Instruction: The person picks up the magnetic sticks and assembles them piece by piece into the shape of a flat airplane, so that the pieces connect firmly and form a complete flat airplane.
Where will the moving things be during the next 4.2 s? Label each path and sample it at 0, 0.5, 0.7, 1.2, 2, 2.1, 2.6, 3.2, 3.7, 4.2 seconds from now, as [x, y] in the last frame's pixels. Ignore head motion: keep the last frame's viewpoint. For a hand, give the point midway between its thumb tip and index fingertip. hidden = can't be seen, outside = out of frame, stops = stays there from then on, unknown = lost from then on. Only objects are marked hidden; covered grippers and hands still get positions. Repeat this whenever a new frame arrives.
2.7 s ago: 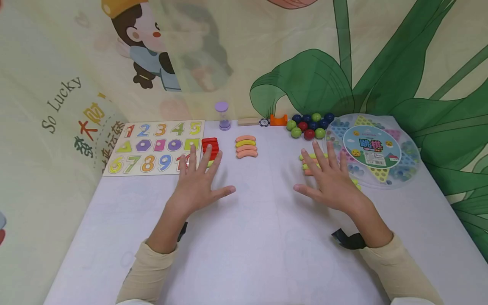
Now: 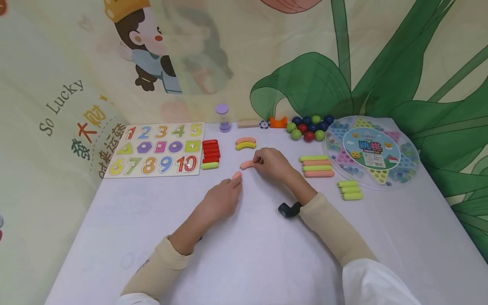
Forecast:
pink curved magnetic stick: [236, 178] [242, 200] [236, 207] [233, 212] [229, 217] stops
pink curved magnetic stick: [248, 164] [239, 177] [231, 187] [232, 188] [228, 191] stops
short light green magnetic stick: [210, 165] [210, 165] [210, 165] [210, 165] [208, 167] [207, 169] [247, 182] [245, 185] stops
short red magnetic stick: [211, 160] [211, 160] [211, 160] [211, 160] [211, 160] [211, 160] [211, 160] [209, 162] [265, 181] [246, 222]
left hand: [238, 195] [239, 200] [232, 192] [230, 199] [230, 203] stops
right hand: [252, 166] [243, 175] [235, 181] [248, 173] [212, 169] [215, 171] [250, 183] [212, 166] [264, 184] [249, 224]

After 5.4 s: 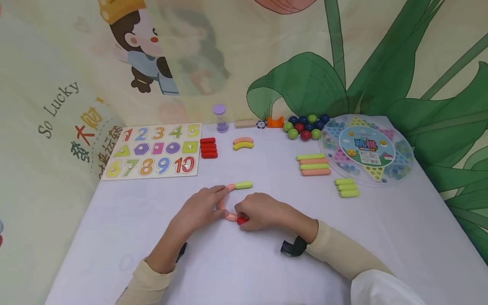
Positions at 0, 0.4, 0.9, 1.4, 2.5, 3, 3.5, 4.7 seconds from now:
red magnetic ball: [306, 135] [306, 135] [306, 135] [300, 134] [255, 180] stops
red magnetic ball: [300, 127] [300, 127] [300, 127] [300, 127] [300, 127] [300, 126] [301, 131] [259, 212]
left hand: [229, 204] [229, 203] [228, 201] [239, 189] [238, 188] [241, 204] [242, 219] [232, 197]
right hand: [242, 224] [238, 222] [238, 223] [299, 139] [251, 182] [297, 127] [296, 136] [246, 157]

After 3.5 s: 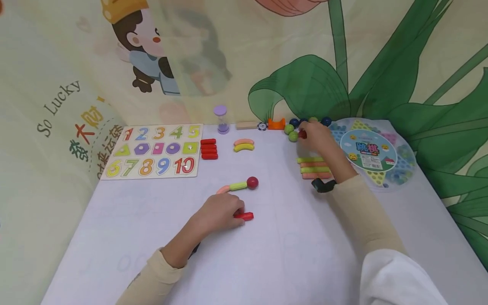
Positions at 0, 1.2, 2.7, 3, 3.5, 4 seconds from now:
red magnetic ball: [303, 134] [258, 215] stops
short red magnetic stick: [210, 157] [210, 157] [253, 167] [252, 171] stops
short red magnetic stick: [209, 152] [209, 152] [209, 152] [209, 152] [204, 152] [224, 160]
left hand: [241, 222] [232, 199] [230, 202] [230, 202] [233, 206] [235, 213]
right hand: [297, 139] [246, 159] [248, 165] [245, 161] [206, 156] [222, 167]

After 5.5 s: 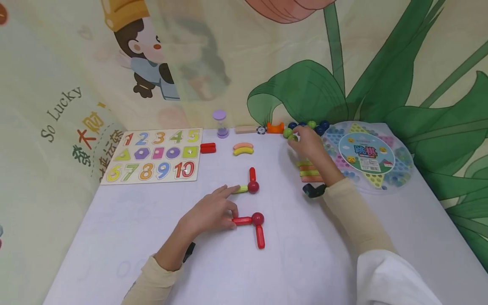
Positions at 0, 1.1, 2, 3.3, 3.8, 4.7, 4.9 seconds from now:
green magnetic ball: [293, 139] [251, 161] stops
green magnetic ball: [315, 140] [315, 140] hidden [261, 254] [252, 249] stops
yellow curved magnetic stick: [243, 150] [243, 150] [243, 150] [243, 150] [240, 151] [271, 151] [257, 157]
right hand: [289, 139] [246, 163] unknown

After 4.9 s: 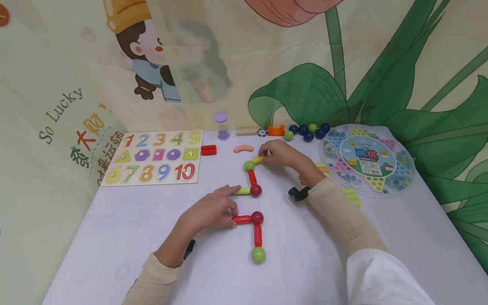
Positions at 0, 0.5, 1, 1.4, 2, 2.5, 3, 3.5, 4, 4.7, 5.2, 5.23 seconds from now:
short red magnetic stick: [258, 236] [258, 236] [258, 236] [258, 236] [258, 236] [258, 236] [252, 225] [249, 227] stops
green magnetic ball: [258, 255] [258, 255] [258, 255] [258, 255] [258, 255] [255, 253] [253, 243] [249, 246] stops
pink curved magnetic stick: [243, 147] [243, 147] [242, 148] [251, 148] [275, 237] [266, 250] [268, 238] [266, 246] stops
right hand: [261, 159] [254, 157] [243, 149] [251, 150] [274, 228] [268, 242] [271, 232] [268, 240] [265, 254] [280, 216] [311, 185] [311, 185]

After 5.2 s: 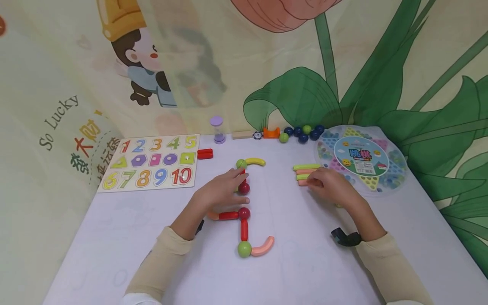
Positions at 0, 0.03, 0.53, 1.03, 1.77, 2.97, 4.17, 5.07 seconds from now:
green magnetic ball: [284, 137] [284, 137] [284, 137] [278, 148] [265, 158] stops
green magnetic ball: [307, 130] [307, 130] [307, 130] [307, 130] [308, 124] [276, 227] [285, 240] [285, 240]
long pink straight magnetic stick: [305, 183] [305, 183] [305, 183] [305, 183] [305, 183] [305, 183] [308, 182] [284, 217]
left hand: [247, 190] [248, 190] [251, 166] [249, 160] [250, 158] [249, 252] [262, 234] [261, 259]
right hand: [306, 186] [306, 185] [291, 148] [273, 150] [303, 125] [272, 237] [309, 185] [279, 211]

